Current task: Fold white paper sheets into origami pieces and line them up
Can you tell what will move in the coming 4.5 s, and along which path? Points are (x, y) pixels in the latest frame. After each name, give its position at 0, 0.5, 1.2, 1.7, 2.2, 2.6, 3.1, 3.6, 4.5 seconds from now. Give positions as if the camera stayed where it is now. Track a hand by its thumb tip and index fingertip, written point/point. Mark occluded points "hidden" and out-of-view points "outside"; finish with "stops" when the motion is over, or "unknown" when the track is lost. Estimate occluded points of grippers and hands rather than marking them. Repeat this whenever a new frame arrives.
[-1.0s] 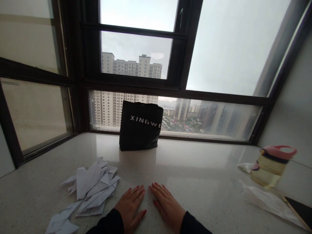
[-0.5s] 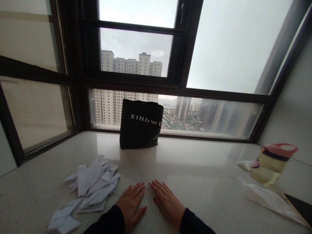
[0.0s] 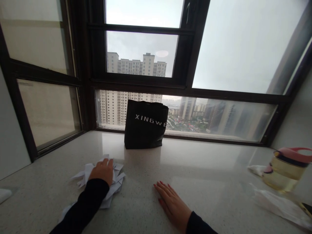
white paper boat: hidden hidden (106, 165) (126, 166) (155, 200) (151, 192) (149, 194) (150, 193) (150, 191)
white paper boat: (113, 190) (113, 190) (113, 190) (113, 190) (113, 190) (113, 190) (113, 190) (116, 185) (145, 189)
left hand: (111, 171)/(113, 165) (96, 173)/(99, 170) (103, 173)/(105, 159) (131, 168)/(135, 162) (142, 200)/(157, 186) (101, 167)/(101, 161) (105, 170)/(106, 160) (116, 184)/(116, 184) (152, 203)/(145, 184)
right hand: (159, 201)/(155, 188) (159, 201)/(154, 188) (160, 201)/(154, 188) (160, 195)/(154, 188) (162, 199)/(154, 187) (159, 197)/(156, 192) (159, 197)/(156, 196) (159, 197)/(156, 195) (159, 196)/(161, 202)

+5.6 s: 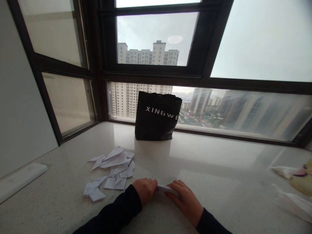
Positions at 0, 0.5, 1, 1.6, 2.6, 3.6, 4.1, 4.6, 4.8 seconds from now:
white paper boat: (165, 189) (160, 186) (161, 186) (160, 186) (160, 185) (164, 179) (178, 167) (164, 199) (164, 199)
white paper boat: (114, 161) (114, 161) (114, 161) (114, 161) (117, 159) (133, 147) (167, 185) (164, 206) (166, 207)
pointed white paper plane: (114, 153) (114, 153) (112, 145) (110, 135) hidden hidden (129, 153) stops
left hand: (160, 187)/(155, 190) (142, 167)/(144, 168) unknown
right hand: (168, 191)/(166, 193) (169, 188)/(168, 194) (169, 187)/(169, 194) (169, 187)/(169, 194) (169, 187)/(170, 194) (172, 183)/(171, 190) (183, 173)/(179, 178) (169, 198)/(172, 201) (169, 200)/(171, 202)

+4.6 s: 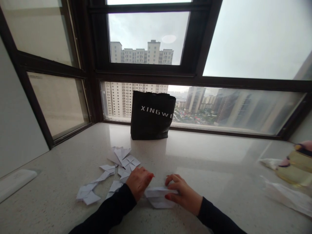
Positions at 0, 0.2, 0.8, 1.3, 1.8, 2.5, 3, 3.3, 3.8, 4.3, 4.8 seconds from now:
white paper boat: (160, 196) (160, 196) (160, 187) (168, 170) (178, 153) stops
pointed white paper plane: (124, 154) (124, 154) (124, 154) (124, 154) (124, 154) (136, 159) (143, 163) (147, 161) (164, 186) (164, 183) (162, 186)
pointed white paper plane: (117, 154) (117, 154) (117, 154) (117, 154) (117, 154) (117, 154) (117, 154) (117, 154) (120, 153) (128, 156) (151, 162)
left hand: (151, 177)/(154, 180) (159, 199)/(154, 188) (156, 189)/(151, 188) (152, 181)/(148, 176) (152, 191)/(155, 181) unknown
right hand: (165, 196)/(168, 198) (165, 197)/(167, 199) (166, 187)/(164, 188) (175, 169)/(175, 169) (183, 149)/(183, 146) (158, 193)/(158, 193) (161, 189)/(159, 189) (169, 180)/(168, 171) (170, 178)/(169, 170) (168, 181)/(169, 169) (171, 185)/(170, 174)

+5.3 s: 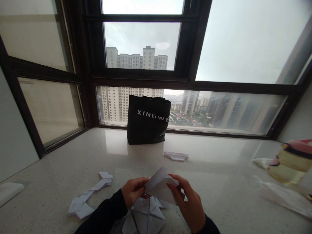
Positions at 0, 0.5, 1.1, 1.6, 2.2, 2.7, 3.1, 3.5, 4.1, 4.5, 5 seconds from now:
pointed white paper plane: (162, 192) (152, 180) (152, 180) (162, 188) (151, 173) (157, 173) hidden hidden hidden hidden hidden
pointed white paper plane: (158, 180) (161, 187) (165, 174) (171, 172) (166, 179) (165, 181) (163, 183) (163, 184) (175, 195) (181, 204) (176, 199)
small winged white origami: (106, 177) (106, 177) (119, 178) stops
angular white origami piece: (80, 207) (80, 207) (108, 218) (112, 200) stops
left hand: (149, 190)/(155, 183) (149, 194)/(154, 185) (125, 190)/(119, 176) (155, 188)/(151, 180) (144, 178)/(147, 172) (144, 178)/(145, 167) (153, 190)/(155, 179) (154, 193)/(156, 181) (167, 191)/(168, 195) (170, 191)/(163, 206) (164, 185)/(158, 201)
right hand: (172, 186)/(170, 178) (165, 187)/(168, 182) (173, 176)/(177, 186) (179, 173)/(180, 180) (173, 179)/(171, 184) (172, 179)/(173, 185) (168, 181)/(170, 188) (168, 182)/(170, 189) (173, 188)/(175, 193) (177, 197)/(173, 199) (175, 192)/(175, 196)

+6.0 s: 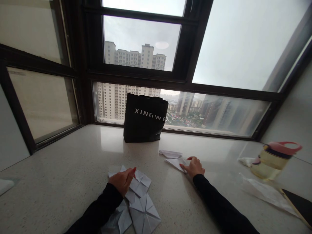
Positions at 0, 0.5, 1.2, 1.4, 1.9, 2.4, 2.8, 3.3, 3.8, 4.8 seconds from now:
square white origami piece: (140, 183) (152, 186) (163, 170) (165, 169) (154, 192) (150, 189) (151, 187) (161, 180) stops
square white origami piece: (145, 214) (145, 214) (144, 183) (141, 179) (147, 183) hidden hidden hidden hidden hidden
small winged white origami: (116, 174) (116, 174) (116, 174) (116, 174) (116, 174) (116, 174) (116, 174) (116, 174) (123, 176) (123, 177)
left hand: (134, 171)/(134, 180) (144, 182)/(142, 183) (146, 184)/(138, 183) (141, 177)/(137, 170) (146, 190)/(148, 188) (145, 182)/(145, 175) (149, 187)/(147, 176) (126, 164)/(129, 160) (117, 173)/(123, 170) (117, 174)/(123, 170)
right hand: (183, 162)/(188, 160) (155, 191)/(156, 179) (171, 175)/(170, 177) (173, 174)/(171, 177) (161, 184)/(161, 190) (159, 186)/(158, 190) (159, 185)/(160, 187) (170, 177)/(169, 179) (167, 180)/(166, 182) (167, 179)/(165, 180)

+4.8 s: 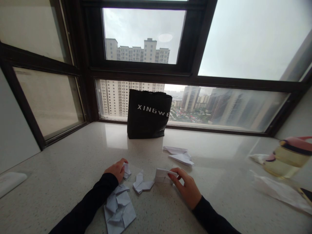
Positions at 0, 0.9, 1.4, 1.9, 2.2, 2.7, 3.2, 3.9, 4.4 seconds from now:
square white origami piece: (165, 177) (165, 177) (165, 177) (165, 176) (165, 176) (166, 176) (166, 174) (171, 169) (158, 199)
square white origami with raised flaps: (120, 214) (120, 214) (120, 214) (120, 214) (120, 214) (120, 214) (129, 208) (144, 174) (149, 171)
left hand: (122, 168)/(127, 165) (122, 168)/(127, 165) (122, 169)/(127, 165) (122, 169)/(127, 165) (122, 168)/(127, 165) (126, 178)/(129, 172) (133, 207)/(133, 193) (141, 168)/(145, 166) (144, 176)/(148, 163)
right hand: (171, 175)/(169, 176) (171, 174)/(169, 176) (170, 174)/(169, 175) (171, 174)/(169, 176) (171, 174)/(169, 176) (172, 173)/(170, 174) (173, 172)/(171, 174) (178, 168)/(176, 167) (168, 189)/(166, 192)

